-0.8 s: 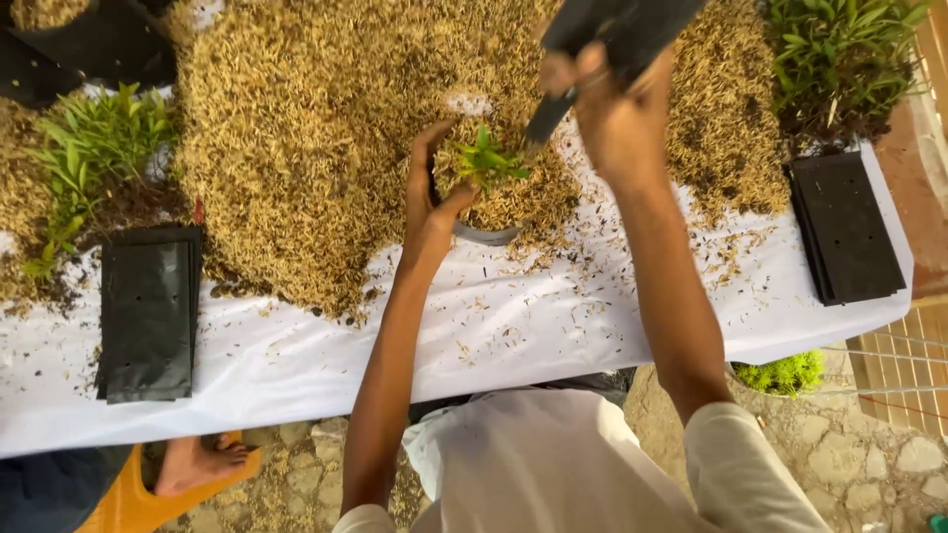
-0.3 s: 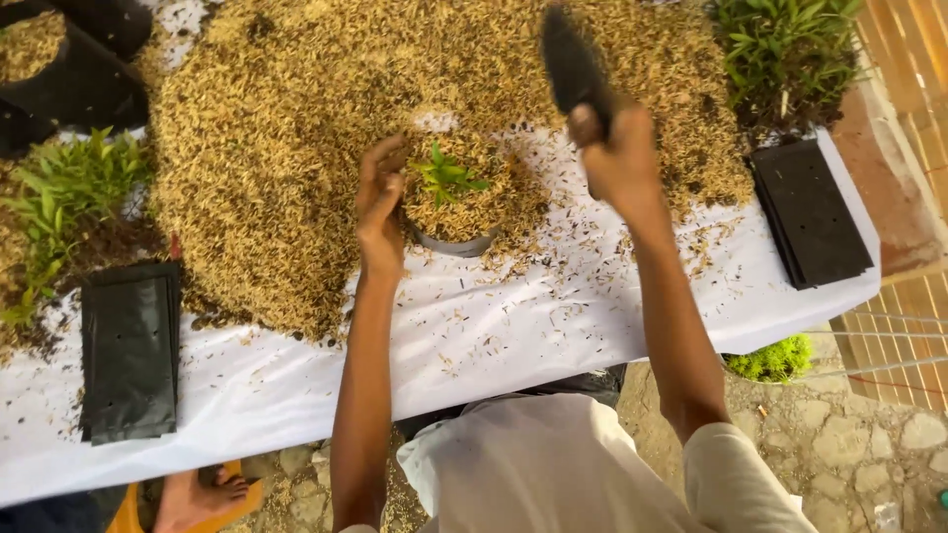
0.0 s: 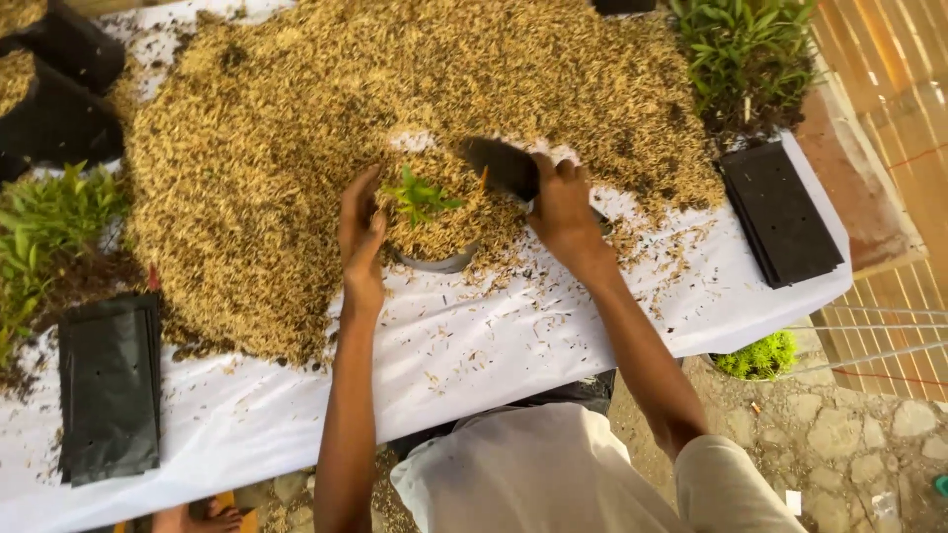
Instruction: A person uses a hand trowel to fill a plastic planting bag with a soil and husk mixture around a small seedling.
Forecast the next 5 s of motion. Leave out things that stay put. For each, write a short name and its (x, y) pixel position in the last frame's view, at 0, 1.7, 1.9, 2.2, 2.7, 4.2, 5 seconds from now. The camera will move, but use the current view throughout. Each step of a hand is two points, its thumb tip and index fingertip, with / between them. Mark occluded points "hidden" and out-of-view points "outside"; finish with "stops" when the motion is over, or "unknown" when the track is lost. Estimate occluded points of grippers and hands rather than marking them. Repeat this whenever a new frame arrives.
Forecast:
black hand trowel: (518, 176) (538, 202) stops
filled black planting bag with seedling: (434, 218) hidden (320, 196) outside outside outside outside
right hand: (547, 213)/(536, 159) outside outside (507, 4)/(491, 11) (541, 15)/outside (736, 189)/(754, 149) (767, 248)/(775, 234)

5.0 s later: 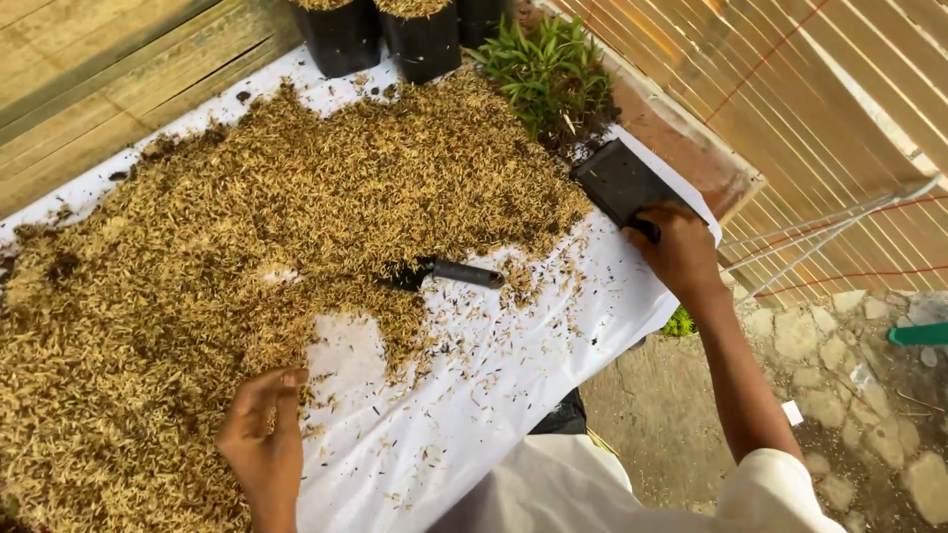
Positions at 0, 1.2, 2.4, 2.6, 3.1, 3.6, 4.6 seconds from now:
black hand trowel: (427, 271) (427, 271) (427, 271) (427, 271) (427, 271) (433, 263) (417, 337)
empty black plastic planting bag: (634, 190) (396, 332) (213, 418) (212, 428) (213, 451) (188, 428) (237, 353)
left hand: (294, 384)/(293, 371) (427, 391)/(398, 357) (323, 403)/(320, 396) (272, 434)/(268, 434) (300, 396)/(289, 402) (256, 392)/(251, 398) (309, 337)/(290, 324)
right hand: (632, 231)/(633, 215) (486, 257)/(479, 256) (362, 359)/(331, 324) (394, 314)/(367, 292) (393, 315)/(367, 325) (444, 286)/(437, 259) (448, 367)/(444, 345)

